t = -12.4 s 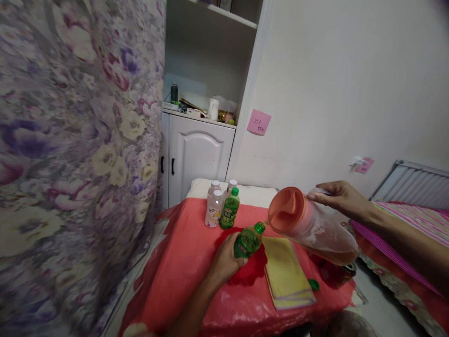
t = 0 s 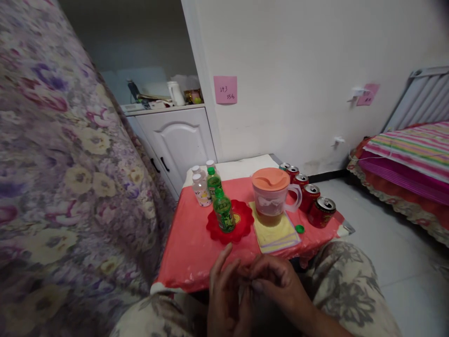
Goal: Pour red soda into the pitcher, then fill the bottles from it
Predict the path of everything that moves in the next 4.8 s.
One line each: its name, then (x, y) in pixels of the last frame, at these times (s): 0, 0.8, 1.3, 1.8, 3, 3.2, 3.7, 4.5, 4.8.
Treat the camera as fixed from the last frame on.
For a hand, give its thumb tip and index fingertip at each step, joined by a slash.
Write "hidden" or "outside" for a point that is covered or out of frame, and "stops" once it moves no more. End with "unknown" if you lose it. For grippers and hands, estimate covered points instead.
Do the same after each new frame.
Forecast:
green bottle cap: (300, 228) (300, 228) (300, 228) (300, 228) (281, 238) (256, 236) (233, 216) (216, 199) (213, 200)
right hand: (253, 285)/(254, 282) (276, 283)/(268, 275) (281, 288)/(272, 274) (301, 237)/(297, 229) (281, 244)/(280, 237) (258, 243)/(256, 236) (236, 222)/(233, 212) (222, 202)/(209, 195) (220, 203)/(204, 202)

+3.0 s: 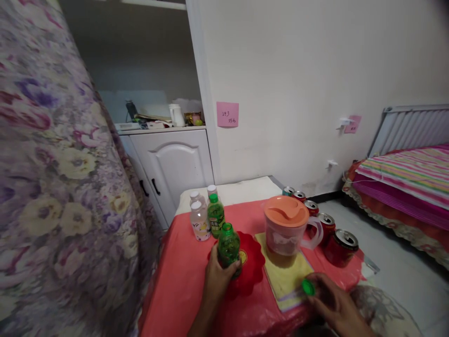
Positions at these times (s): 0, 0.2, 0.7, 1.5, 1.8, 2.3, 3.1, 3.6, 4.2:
green plastic bottle: (229, 249) (230, 253) (232, 259) stops
green bottle cap: (309, 287) (278, 288) (247, 260) (228, 242) (224, 245) (223, 247) (225, 241) stops
left hand: (238, 261)/(227, 245) (238, 263)/(227, 245) (241, 274)/(230, 249) (239, 277)/(229, 249) stops
right hand: (309, 297)/(305, 285) (281, 297)/(276, 286) (252, 267)/(247, 253) (239, 243)/(223, 234) (237, 244)/(217, 244) (233, 242)/(224, 253) (221, 248)/(237, 237) (230, 247)/(232, 237) (229, 244)/(225, 233)

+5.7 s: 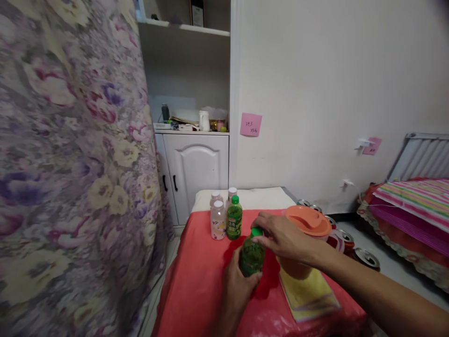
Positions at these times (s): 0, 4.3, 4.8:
green plastic bottle: (252, 256) (286, 195) (286, 195)
green bottle cap: (257, 231) (291, 183) (291, 183)
right hand: (256, 238)/(256, 235) (262, 188)/(256, 183) (236, 206)/(228, 200)

